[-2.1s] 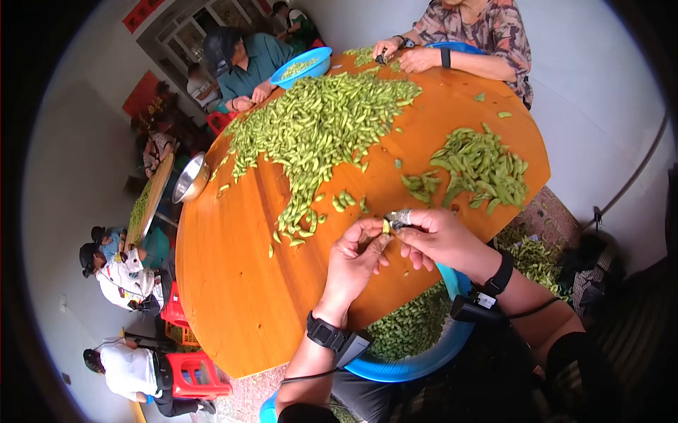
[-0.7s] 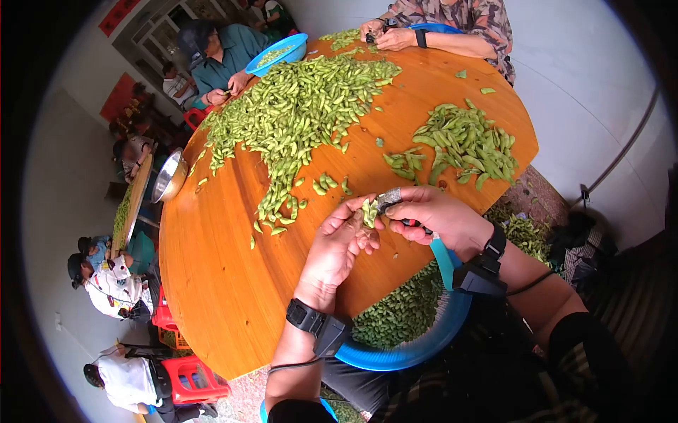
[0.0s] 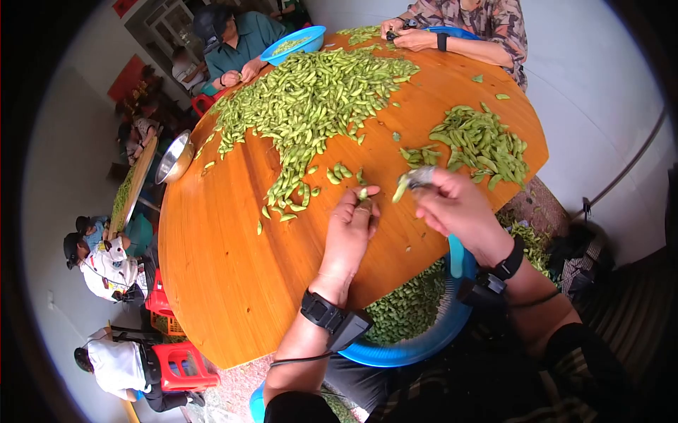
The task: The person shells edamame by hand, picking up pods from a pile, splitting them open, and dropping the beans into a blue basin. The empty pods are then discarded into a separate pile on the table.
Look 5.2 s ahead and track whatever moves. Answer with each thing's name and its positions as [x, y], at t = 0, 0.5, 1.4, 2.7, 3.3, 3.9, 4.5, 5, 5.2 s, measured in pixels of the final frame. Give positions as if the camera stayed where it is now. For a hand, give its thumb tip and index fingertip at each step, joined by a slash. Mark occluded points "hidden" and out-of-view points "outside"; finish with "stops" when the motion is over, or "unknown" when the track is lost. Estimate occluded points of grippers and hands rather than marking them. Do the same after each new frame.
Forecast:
small black and metal shelling tool: [418, 181] [407, 192] [414, 199] [465, 164] [417, 191] [417, 194] [423, 194] [444, 176] [461, 168]
green edamame pod: hidden [393, 205] [393, 222] hidden hidden hidden hidden hidden hidden
green edamame pod: hidden hidden hidden [338, 167] [400, 189] [403, 193] [404, 197] [431, 178] hidden
left hand: [366, 203]/[374, 189] [398, 222]/[390, 195] [391, 223]/[399, 219] [366, 180]/[357, 176] [398, 195]/[400, 179] [402, 203]/[403, 180] [400, 199]/[406, 187] [376, 246]/[389, 228] [361, 242]/[375, 228]
right hand: [417, 193]/[406, 186] [398, 207]/[399, 209] [404, 214]/[412, 220] [466, 174]/[459, 172] [420, 202]/[411, 206] [418, 203]/[411, 199] [421, 205]/[407, 201] [443, 188]/[439, 184] [460, 177]/[461, 177]

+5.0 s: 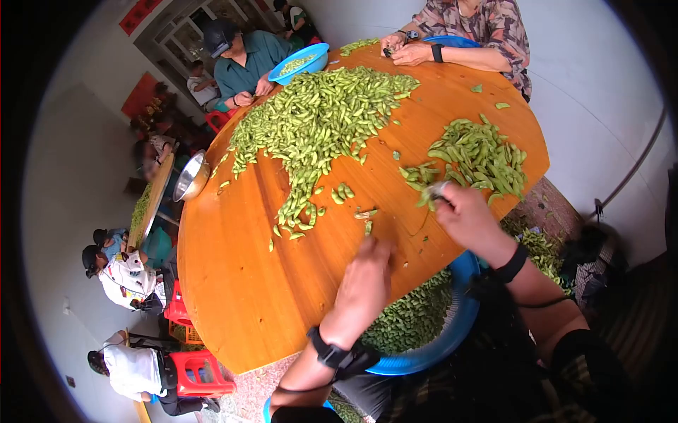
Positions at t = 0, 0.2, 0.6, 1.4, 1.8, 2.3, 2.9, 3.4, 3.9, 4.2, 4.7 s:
small black and metal shelling tool: [439, 194] [456, 185] [454, 186] [393, 223] [396, 219] [401, 217] [394, 224] [440, 187] [459, 186] [409, 209] [401, 221]
green edamame pod: hidden hidden hidden [382, 221] [382, 221] [383, 219] [378, 228] [424, 190] hidden hidden hidden
green edamame pod: hidden hidden hidden hidden hidden hidden hidden hidden hidden [385, 205] [388, 220]
left hand: [374, 263]/[385, 246] [359, 260]/[372, 246] [335, 201]/[334, 193] [383, 232]/[386, 211] [386, 232]/[388, 210] [376, 224]/[388, 217] [372, 228]/[385, 223] [375, 256]/[388, 253] [341, 187]/[335, 189] [375, 221]/[376, 211] [389, 232]/[390, 218]
right hand: [438, 206]/[434, 202] [456, 193]/[457, 193] [455, 195]/[451, 196] [397, 234]/[394, 243] [400, 229]/[395, 234] [401, 227]/[395, 231] [396, 234]/[386, 226] [441, 198]/[435, 194] [462, 192]/[462, 192] [414, 217]/[405, 222] [404, 231]/[398, 237]

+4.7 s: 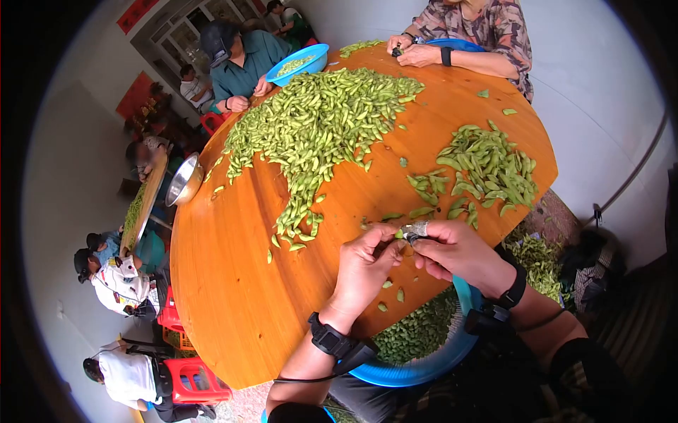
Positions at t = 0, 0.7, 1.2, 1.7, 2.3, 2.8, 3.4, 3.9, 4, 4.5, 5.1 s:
small black and metal shelling tool: [414, 235] [414, 234] [413, 230] [413, 233] [414, 223] [414, 230] [440, 229] [416, 236] [418, 234] [408, 234] [419, 228]
green edamame pod: hidden hidden hidden hidden hidden [385, 235] [407, 225] hidden hidden hidden hidden
green edamame pod: hidden hidden hidden hidden hidden hidden hidden [376, 233] [377, 232] [389, 237] [399, 234]
left hand: [399, 245]/[400, 230] [400, 240]/[401, 230] [395, 239]/[400, 219] [396, 247]/[401, 220] [383, 226]/[395, 215] [400, 237]/[398, 229] [387, 232]/[394, 220] [367, 224]/[385, 216] [364, 222]/[379, 215] [379, 228]/[389, 222] [388, 237]/[397, 230]
right hand: [418, 246]/[411, 252] [413, 246]/[402, 243] [417, 241]/[410, 244] [415, 243]/[407, 244] [417, 233]/[405, 227] [418, 237]/[408, 230] [439, 224]/[425, 217] [409, 247]/[413, 235] [411, 243]/[412, 231] [401, 241]/[416, 235] [413, 235]/[426, 232]

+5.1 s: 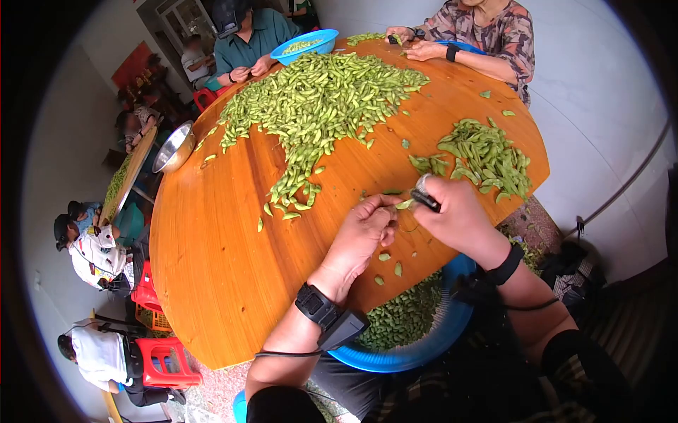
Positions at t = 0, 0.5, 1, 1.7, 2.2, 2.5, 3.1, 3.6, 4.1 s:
small black and metal shelling tool: [425, 200] [457, 190] [459, 192] [474, 186] stops
handful of green edamame pods: hidden hidden [366, 117] [366, 117] [368, 96] [362, 121] [352, 183] stops
left hand: [392, 208]/[401, 202] [385, 250]/[387, 243] [431, 307]/[432, 299] [382, 138]/[379, 132] [383, 115]/[369, 89] [389, 132]/[383, 118] [431, 148]/[423, 142] [395, 140]/[398, 134] [348, 162]/[341, 160]
right hand: [418, 206]/[431, 204] [458, 201]/[463, 197] [468, 209]/[465, 196] [475, 197]/[481, 197] [477, 197]/[485, 200] [476, 197]/[481, 197] stops

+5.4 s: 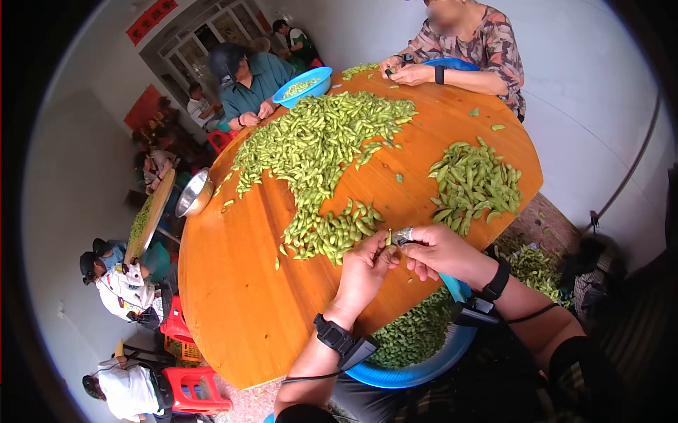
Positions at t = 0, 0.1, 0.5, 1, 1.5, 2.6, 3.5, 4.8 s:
small black and metal shelling tool: [404, 240] [403, 240] [400, 241] [407, 239] [446, 207] [413, 228] [416, 228] [421, 228]
green edamame pod: [389, 238] [389, 239] [387, 240] [392, 240] [432, 208] hidden hidden hidden
left hand: [393, 249]/[393, 236] [393, 249]/[392, 237] [392, 251]/[389, 245] [382, 239]/[388, 233] [409, 290]/[416, 286] [391, 229]/[396, 226] [402, 241]/[403, 217] [403, 239]/[405, 215]
right hand: [405, 248]/[397, 252] [405, 249]/[399, 257] [402, 251]/[396, 254] [403, 250]/[393, 248] [446, 214]/[440, 217] [418, 237]/[409, 240] [416, 238]/[413, 244] [420, 238]/[416, 244]

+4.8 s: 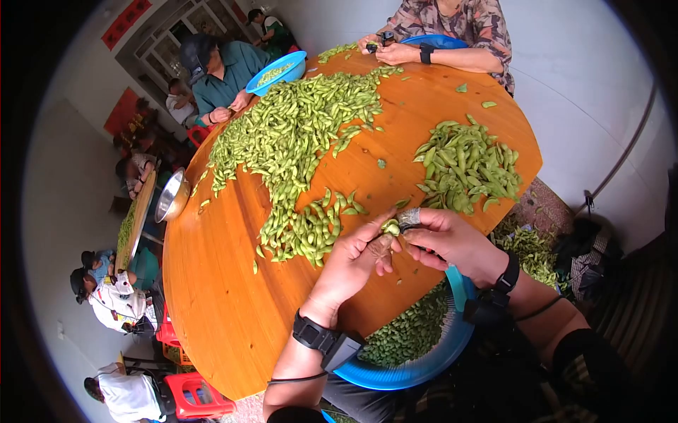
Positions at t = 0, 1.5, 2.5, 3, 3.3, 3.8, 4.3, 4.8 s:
small black and metal shelling tool: [409, 224] [405, 226] [401, 231] [401, 229] [415, 222] [460, 177] [402, 220] [380, 238]
left hand: [388, 238]/[389, 208] [393, 240]/[393, 210] [380, 235]/[390, 230] [377, 237]/[385, 227] [378, 249]/[393, 236] [371, 284]/[375, 273] [378, 245]/[377, 233] [369, 246]/[362, 222]
right hand: [408, 237]/[403, 243] [408, 238]/[400, 244] [399, 243]/[387, 239] [399, 241]/[389, 238] [410, 236]/[397, 230] [459, 182]/[460, 193] [412, 239]/[405, 231] [384, 250]/[378, 255]

